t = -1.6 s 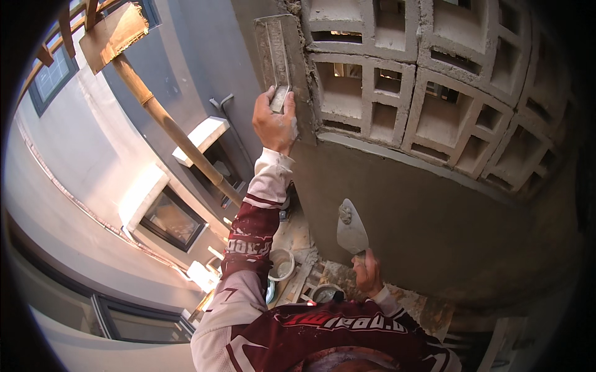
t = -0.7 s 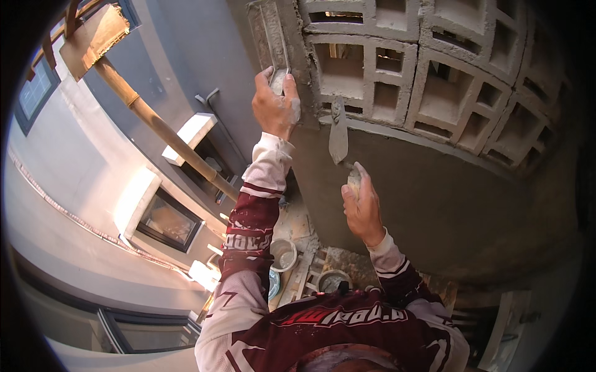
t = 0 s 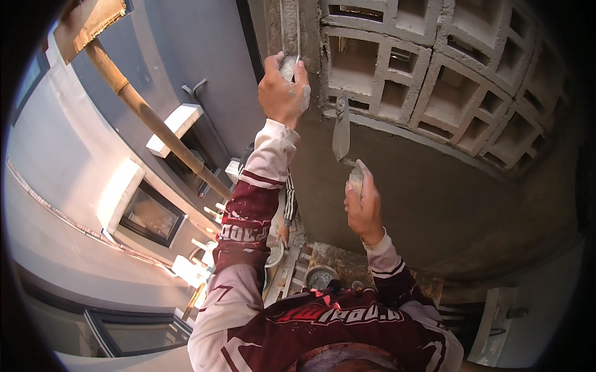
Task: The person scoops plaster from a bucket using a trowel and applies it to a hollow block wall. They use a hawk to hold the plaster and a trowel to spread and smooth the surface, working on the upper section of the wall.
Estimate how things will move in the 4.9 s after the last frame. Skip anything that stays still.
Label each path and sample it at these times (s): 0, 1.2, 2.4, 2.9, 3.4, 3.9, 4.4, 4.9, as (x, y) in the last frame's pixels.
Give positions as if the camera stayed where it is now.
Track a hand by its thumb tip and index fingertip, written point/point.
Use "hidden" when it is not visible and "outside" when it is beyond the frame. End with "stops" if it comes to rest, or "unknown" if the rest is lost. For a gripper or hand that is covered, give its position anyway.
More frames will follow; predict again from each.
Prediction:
rectangular plastering float: (291, 33) (291, 30) (292, 45) (292, 47) (291, 47) (291, 44) (287, 42) (288, 38)
pointed trowel with wooden handle: (346, 161) (321, 149) (353, 155) (347, 159) (358, 153) (355, 149) (354, 155) (353, 149)
right hand: (351, 185)/(359, 164) (319, 181)/(336, 155) (369, 172)/(356, 158) (356, 177)/(351, 160) (380, 164)/(361, 159) (374, 158)/(356, 156) (369, 172)/(358, 156) (366, 164)/(355, 151)

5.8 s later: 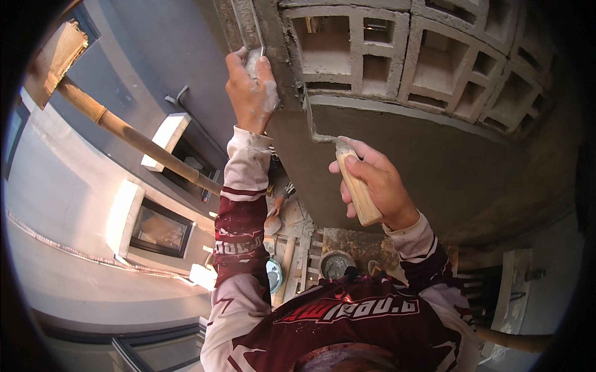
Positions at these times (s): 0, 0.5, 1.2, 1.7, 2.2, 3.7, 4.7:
pointed trowel with wooden handle: (335, 141) (335, 135) (336, 152) (347, 138) (348, 136) (331, 132) (316, 170)
right hand: (350, 157)/(339, 142) (349, 154)/(338, 135) (352, 172)/(342, 152) (371, 148)/(350, 144) (373, 145)/(351, 145) (350, 153)/(335, 133) (322, 199)/(326, 174)

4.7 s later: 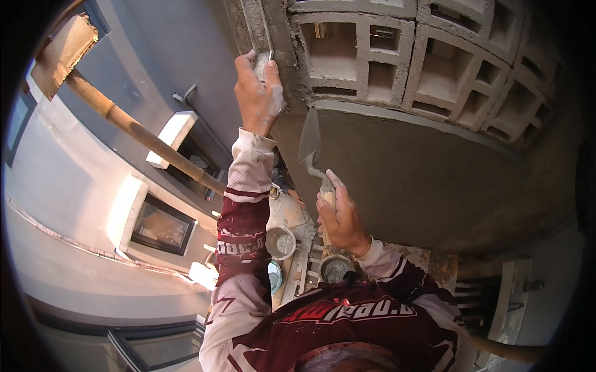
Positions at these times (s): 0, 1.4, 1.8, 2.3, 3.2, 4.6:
pointed trowel with wooden handle: (319, 174) (315, 149) (300, 135) (314, 159) (345, 143) (332, 133)
right hand: (324, 202)/(329, 178) (316, 178)/(323, 155) (299, 165)/(307, 142) (320, 188)/(321, 162) (365, 155)/(346, 139) (347, 151)/(336, 131)

